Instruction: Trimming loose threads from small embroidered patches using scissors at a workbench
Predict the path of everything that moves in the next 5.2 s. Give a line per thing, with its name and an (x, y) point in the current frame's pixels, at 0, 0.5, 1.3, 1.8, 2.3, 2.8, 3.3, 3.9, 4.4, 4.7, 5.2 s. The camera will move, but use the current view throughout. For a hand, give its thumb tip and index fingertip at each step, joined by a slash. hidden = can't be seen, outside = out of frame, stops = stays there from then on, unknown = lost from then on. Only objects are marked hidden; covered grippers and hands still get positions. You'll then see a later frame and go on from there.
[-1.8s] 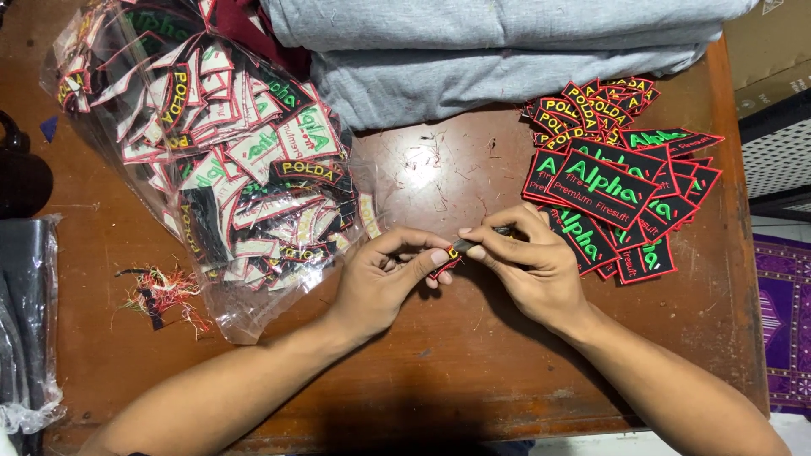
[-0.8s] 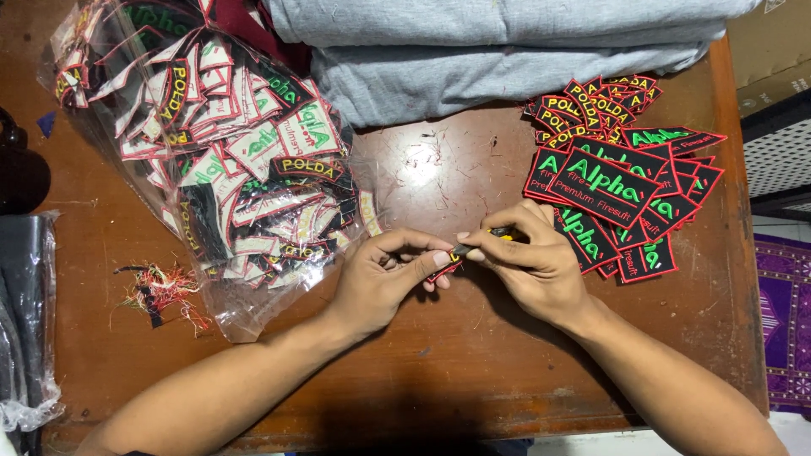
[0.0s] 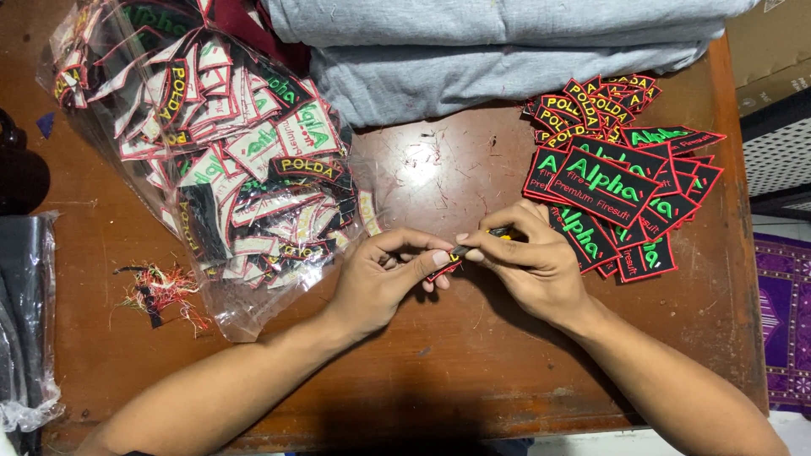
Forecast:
small curved POLDA patch: (444, 265) (441, 261) (447, 244) (446, 251) stops
left hand: (444, 260)/(448, 248) (443, 254)/(448, 242) (441, 245)/(441, 220) (444, 251)/(449, 241) stops
right hand: (468, 253)/(460, 244) (472, 247)/(464, 231) (474, 248)/(468, 223) (469, 251)/(465, 229) (473, 251)/(467, 237) stops

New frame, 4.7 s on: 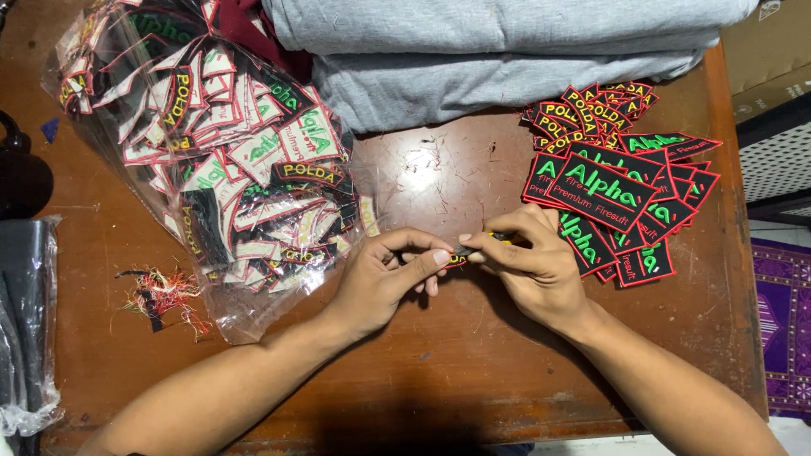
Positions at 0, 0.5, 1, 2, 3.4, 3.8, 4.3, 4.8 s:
small curved POLDA patch: (449, 261) (450, 259) (448, 260) (423, 270) (449, 261) (456, 260) (449, 273) (451, 280)
small black and yellow thread snips: (485, 242) (485, 240) (485, 242) (494, 269) (508, 254) (511, 254) (506, 258) (502, 259)
left hand: (446, 258)/(449, 253) (444, 256)/(449, 251) (445, 257)/(448, 252) (455, 268)/(453, 266) (452, 270)/(459, 254) (453, 264)/(460, 254) (448, 260)/(454, 268) (456, 271)/(459, 276)
right hand: (471, 255)/(465, 244) (474, 252)/(468, 241) (471, 253)/(467, 247) (468, 278)/(466, 278) (477, 256)/(473, 260) (478, 254)/(475, 262) (471, 259)/(475, 269) (468, 261)/(473, 273)

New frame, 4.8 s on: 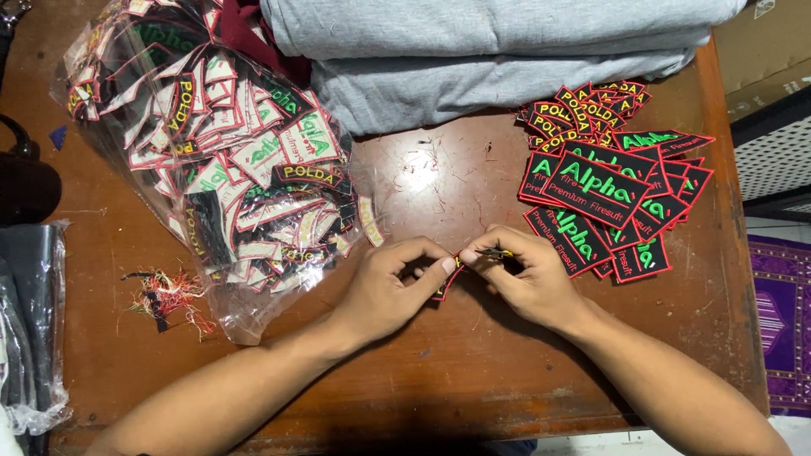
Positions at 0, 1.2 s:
left hand: (451, 268)/(455, 272) (442, 254)/(445, 245)

